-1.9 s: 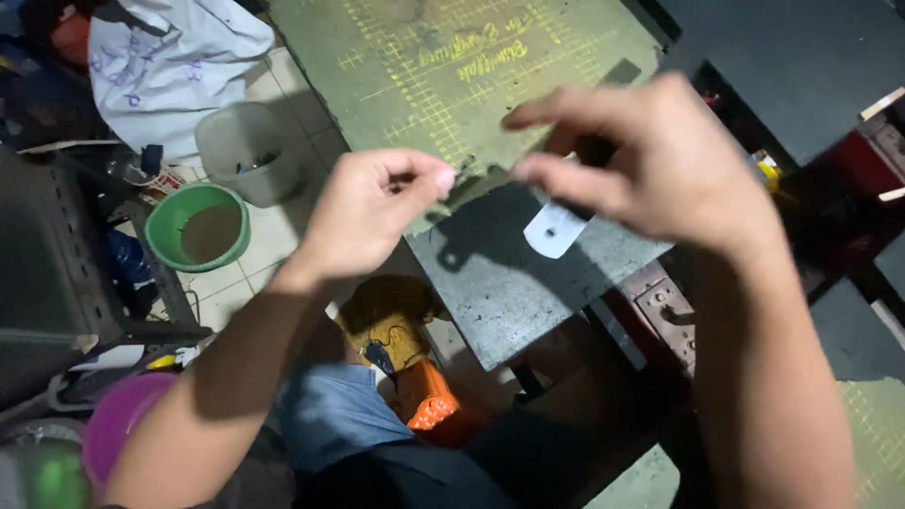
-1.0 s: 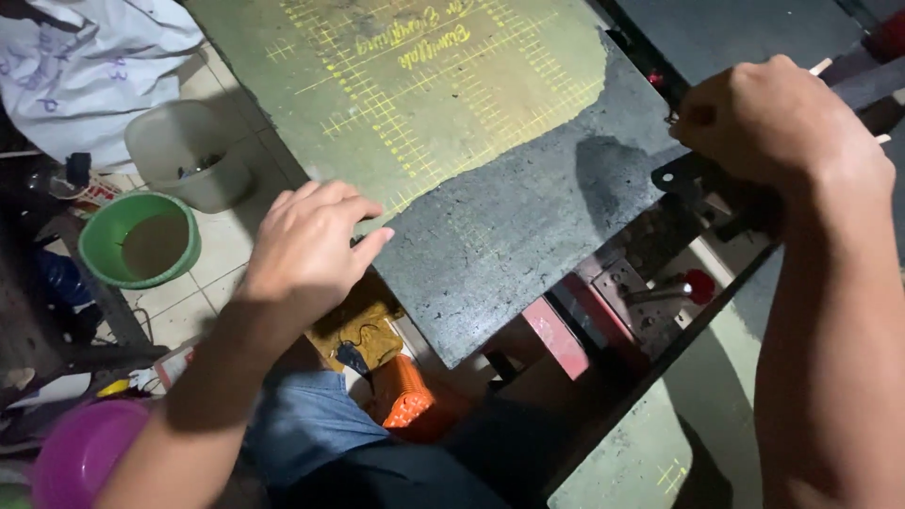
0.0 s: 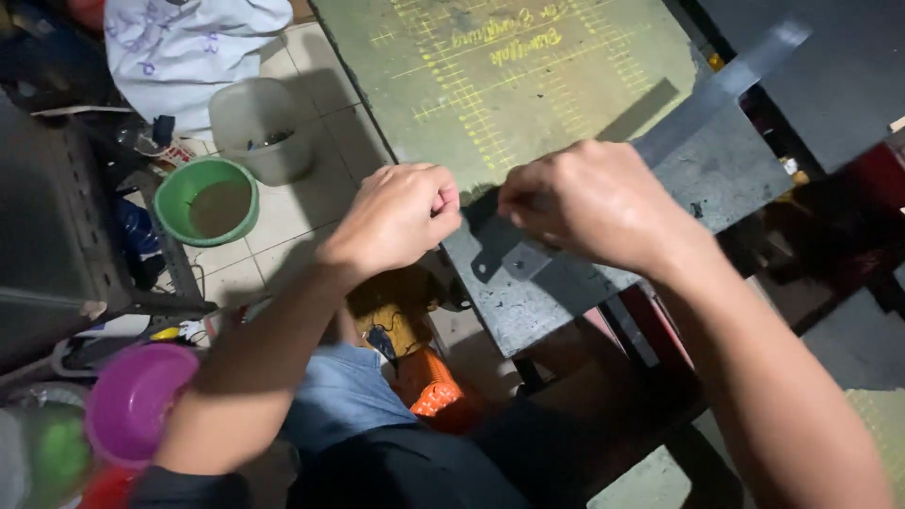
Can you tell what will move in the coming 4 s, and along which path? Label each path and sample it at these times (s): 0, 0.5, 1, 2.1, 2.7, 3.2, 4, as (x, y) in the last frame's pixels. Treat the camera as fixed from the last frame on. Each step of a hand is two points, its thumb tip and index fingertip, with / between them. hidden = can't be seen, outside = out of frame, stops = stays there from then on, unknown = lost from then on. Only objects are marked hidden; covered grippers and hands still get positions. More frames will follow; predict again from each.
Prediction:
steel ruler: (658, 146) (584, 181) (861, 127) (563, 145) (548, 144) (459, 83) (432, 94)
left hand: (445, 206)/(441, 221) (449, 181)/(457, 198) (464, 215)/(478, 212) (428, 188)/(430, 192) (421, 189)/(423, 206) (436, 188)/(433, 197) (428, 192)/(415, 205)
right hand: (510, 214)/(503, 207) (451, 208)/(456, 199) (656, 167)/(643, 168) (449, 185)/(455, 169) (457, 174)/(476, 153) (448, 159)/(447, 156) (435, 169)/(443, 176)

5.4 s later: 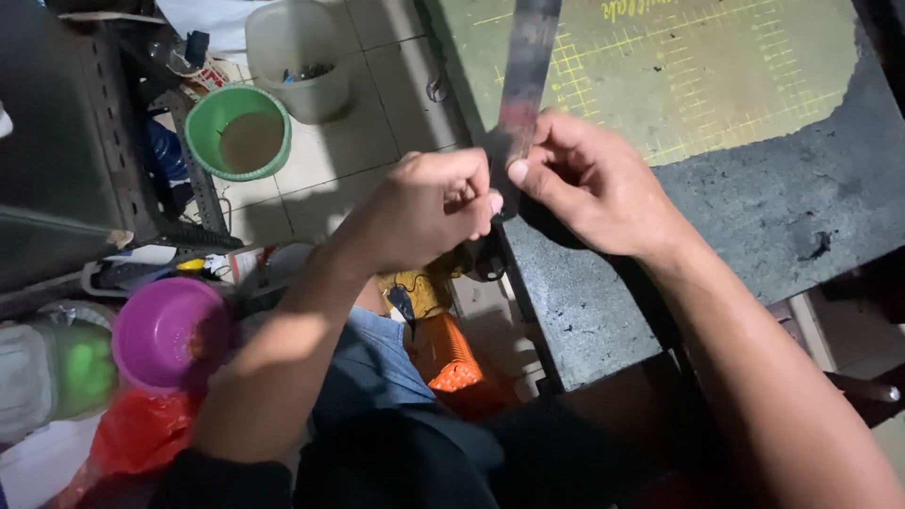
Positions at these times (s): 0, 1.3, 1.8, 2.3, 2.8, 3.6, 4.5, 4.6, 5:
steel ruler: (526, 73) (536, 77) (532, 60) (586, 65) (689, 134) (676, 136) (674, 134) (676, 138) (661, 144)
left hand: (496, 199)/(477, 220) (510, 196)/(486, 212) (496, 195)/(488, 206) (477, 157)/(471, 176) (546, 192)/(520, 201) (532, 184)/(511, 201) (524, 194)/(504, 207) (527, 180)/(508, 196) (495, 192)/(488, 208)
right hand: (509, 170)/(525, 180) (521, 169)/(523, 171) (519, 169)/(520, 168) (535, 150)/(553, 171) (556, 208)/(573, 183) (547, 197)/(558, 186) (547, 206)/(553, 191) (547, 195)/(552, 184) (526, 205)/(528, 189)

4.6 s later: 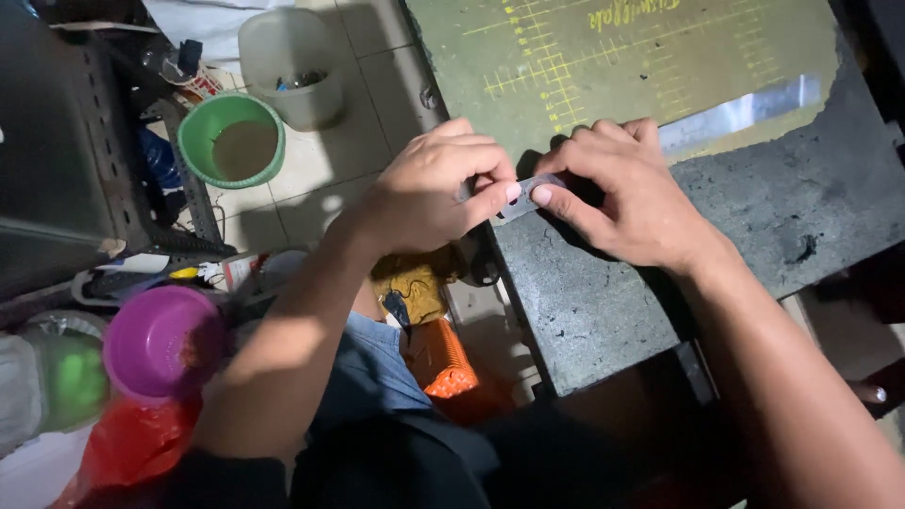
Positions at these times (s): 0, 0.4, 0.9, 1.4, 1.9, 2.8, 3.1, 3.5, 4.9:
steel ruler: (659, 144) (644, 150) (638, 157) (642, 156) (636, 152) (637, 157) (700, 140) (709, 157) (697, 154)
left hand: (514, 186)/(496, 202) (483, 198)/(476, 214) (490, 214)/(487, 212) (483, 202)/(490, 210) (484, 217)/(480, 225) (489, 227)/(483, 232) (499, 191)/(514, 191) (520, 257)/(527, 205) (538, 171)/(534, 176)
right hand: (534, 201)/(539, 190) (514, 211)/(515, 195) (507, 216)/(531, 210) (505, 203)/(518, 194) (503, 217)/(511, 209) (504, 225)/(511, 216) (559, 180)/(564, 160) (571, 179)/(562, 161) (564, 173)/(568, 153)

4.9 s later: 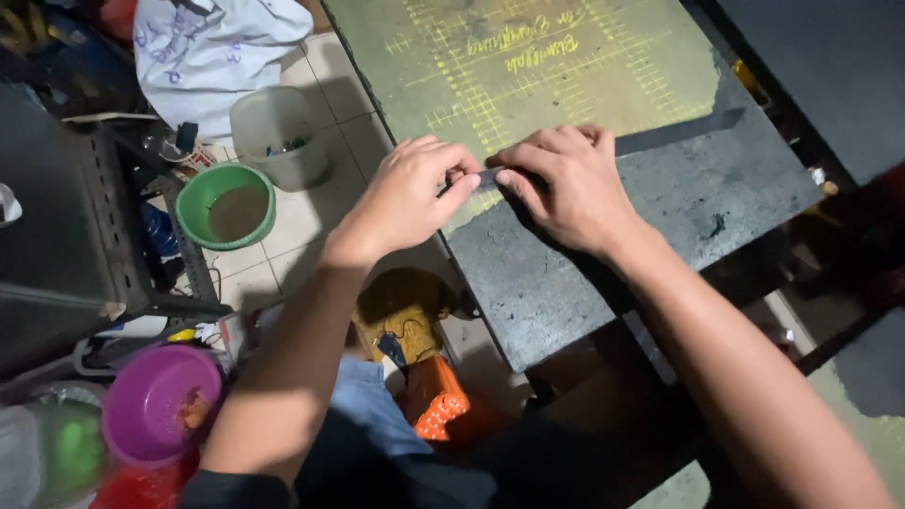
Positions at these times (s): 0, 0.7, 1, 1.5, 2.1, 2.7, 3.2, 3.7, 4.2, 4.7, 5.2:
steel ruler: (597, 150) (624, 141) (616, 145) (611, 143) (616, 139) (608, 144) (608, 130) (614, 144) (605, 148) (596, 142) (600, 121)
left hand: (474, 179)/(473, 184) (500, 177)/(492, 179) (501, 186)/(488, 194) (503, 191)/(480, 204) (502, 195)/(496, 195) (493, 204)/(474, 210) (504, 161)/(493, 175) (497, 210)/(483, 213) (490, 203)/(475, 214) (488, 195)/(476, 204) (492, 177)/(486, 183)
right hand: (497, 179)/(501, 164) (530, 174)/(523, 171) (523, 178)/(520, 178) (517, 184)/(521, 189) (526, 187)/(524, 186) (510, 196)/(514, 197) (527, 162)/(534, 167) (518, 201)/(514, 197) (514, 198)/(509, 199) (508, 188)/(523, 198) (528, 180)/(516, 167)

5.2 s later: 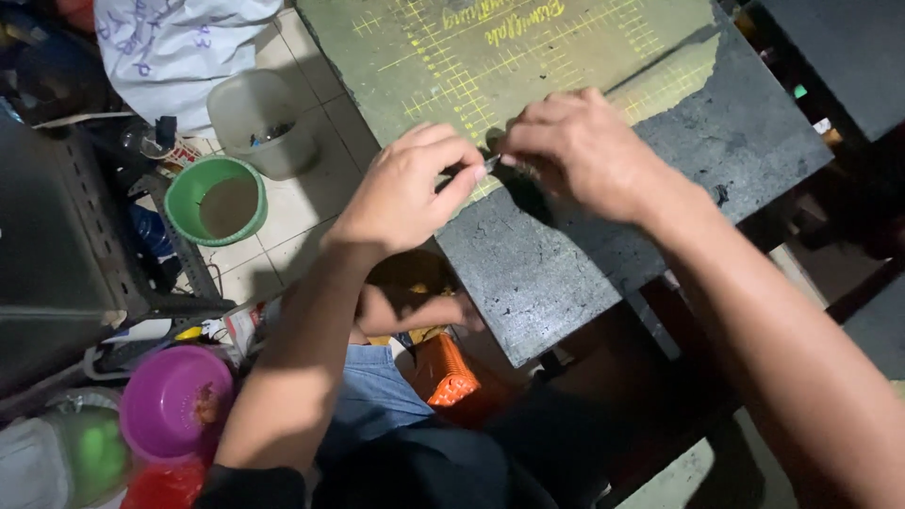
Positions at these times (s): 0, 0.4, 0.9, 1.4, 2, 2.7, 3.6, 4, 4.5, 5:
steel ruler: (591, 102) (608, 132) (600, 134) (600, 119) (590, 144) (573, 140) (604, 121) (631, 109) (633, 108) (620, 109)
left hand: (479, 171)/(474, 177) (493, 205)/(486, 207) (487, 198)/(479, 207) (474, 166)/(473, 176) (468, 222)/(470, 218) (457, 206)/(459, 216) (477, 212)/(476, 168) (511, 248)/(491, 193) (499, 176)/(502, 149) (485, 166)/(480, 165)
right hand: (518, 169)/(504, 156) (513, 192)/(512, 190) (506, 191)/(516, 195) (501, 161)/(508, 171) (495, 209)/(491, 200) (483, 199)/(494, 202) (539, 170)/(522, 155) (548, 148)/(529, 138) (532, 159)/(524, 153) (559, 120)/(561, 120)

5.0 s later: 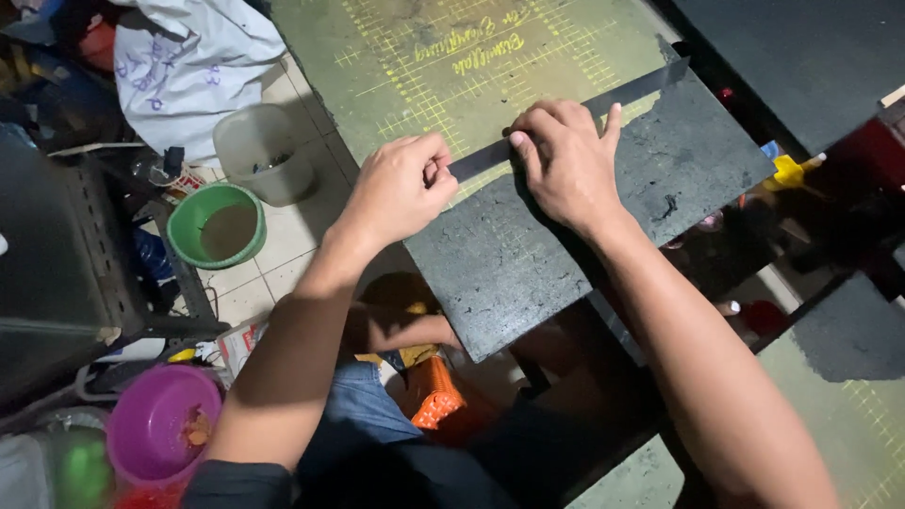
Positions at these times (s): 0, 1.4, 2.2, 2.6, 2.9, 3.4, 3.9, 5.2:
steel ruler: (563, 124) (551, 140) (550, 133) (550, 138) (549, 140) (565, 130) (517, 139) (502, 148)
left hand: (443, 177)/(439, 176) (455, 180)/(472, 170) (455, 178)/(470, 165) (453, 178)/(467, 179) (453, 179)/(463, 184) (438, 167)/(454, 163) (414, 207)/(423, 188) (395, 194)/(424, 173)
right hand: (511, 135)/(515, 136) (497, 157)/(507, 155) (497, 150)/(505, 150) (498, 157)/(502, 158) (497, 160)/(505, 162) (501, 144)/(509, 150) (473, 167)/(479, 166) (463, 159)/(460, 167)

